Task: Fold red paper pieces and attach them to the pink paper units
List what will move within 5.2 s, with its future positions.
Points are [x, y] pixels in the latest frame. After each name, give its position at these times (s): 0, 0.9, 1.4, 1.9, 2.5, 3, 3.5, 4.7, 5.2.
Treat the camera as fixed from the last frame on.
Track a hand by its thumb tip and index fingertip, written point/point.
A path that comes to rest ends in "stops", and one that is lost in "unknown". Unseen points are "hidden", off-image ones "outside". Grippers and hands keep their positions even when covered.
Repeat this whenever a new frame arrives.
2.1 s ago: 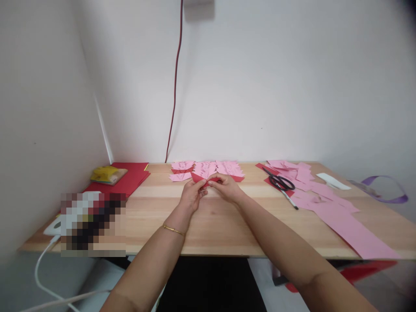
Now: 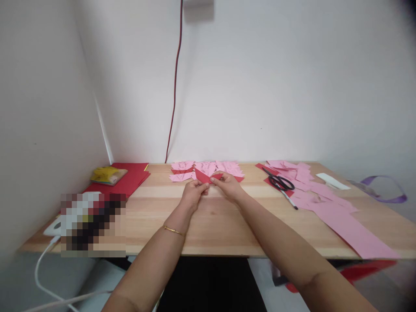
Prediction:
folded red paper piece: [205, 178] [205, 179] [205, 177] [208, 181] [210, 182] [212, 184] [209, 190] [208, 183] [211, 180]
left hand: [210, 184]/[206, 186] [209, 183]/[206, 184] [207, 182]/[204, 186] [205, 180]/[204, 184] [209, 184]/[207, 186] [209, 183]/[208, 186] [207, 183]/[206, 187] [201, 178]/[202, 183] [210, 184]/[209, 188]
right hand: [212, 179]/[212, 179] [208, 183]/[213, 189] [210, 181]/[208, 184] [210, 185]/[211, 187] [210, 185]/[216, 188] [208, 185]/[207, 183] [209, 185]/[209, 181] [207, 179]/[206, 184] [212, 181]/[221, 184]

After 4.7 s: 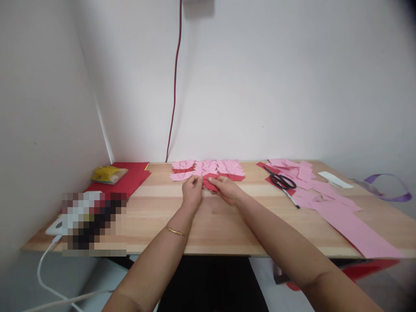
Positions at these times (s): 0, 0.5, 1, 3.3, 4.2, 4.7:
left hand: [202, 177]/[203, 182] [211, 183]/[210, 187] [208, 181]/[206, 184] [203, 175]/[206, 181] [212, 184]/[209, 187] [210, 182]/[208, 185]
right hand: [208, 178]/[207, 183] [213, 181]/[222, 183] [216, 171]/[212, 178] unknown

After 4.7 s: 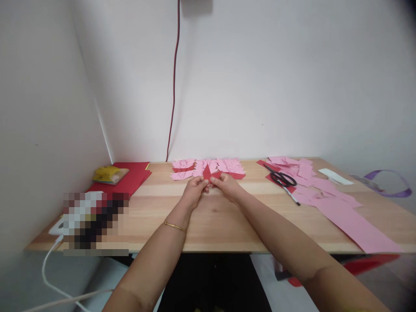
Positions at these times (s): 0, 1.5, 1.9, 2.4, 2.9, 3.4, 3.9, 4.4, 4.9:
folded red paper piece: [210, 175] [216, 188] [207, 174] [210, 175] [208, 174] [211, 176] [211, 174] [214, 177] [206, 172]

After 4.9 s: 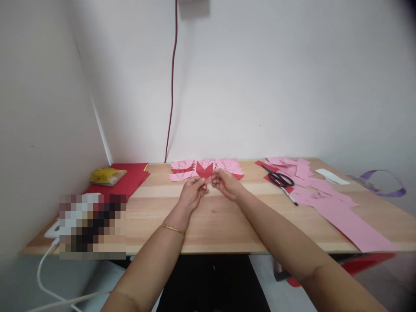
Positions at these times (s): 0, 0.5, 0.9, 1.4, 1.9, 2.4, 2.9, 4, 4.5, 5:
right hand: [216, 170]/[213, 174] [210, 179]/[210, 178] [209, 179]/[210, 181] [209, 180]/[209, 181] [209, 181]/[208, 183] [209, 180]/[210, 182] [210, 179]/[210, 181] [210, 176]/[211, 185] [210, 178]/[210, 182] [208, 180]/[210, 183]

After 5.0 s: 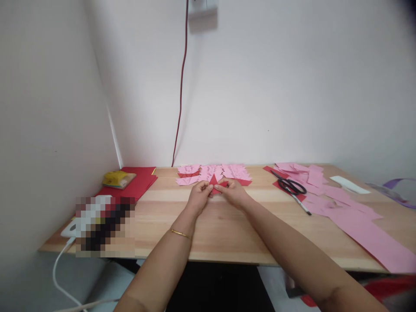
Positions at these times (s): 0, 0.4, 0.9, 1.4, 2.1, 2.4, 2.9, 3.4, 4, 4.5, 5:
left hand: [215, 186]/[213, 189] [217, 186]/[216, 190] [217, 194]/[215, 199] [216, 188]/[212, 192] [218, 189]/[215, 192] [218, 189]/[212, 193] [215, 187]/[212, 190] [214, 187]/[210, 190] [218, 189]/[214, 191] [215, 186]/[213, 190] [219, 191]/[213, 195]
right hand: [215, 186]/[217, 188] [216, 184]/[218, 187] [215, 189]/[220, 191] [220, 181]/[219, 181] [217, 184]/[217, 187] [218, 181]/[219, 187] [219, 182]/[222, 186] [227, 172]/[224, 179] [217, 185]/[217, 186] [216, 186]/[215, 186] [215, 185]/[218, 190]

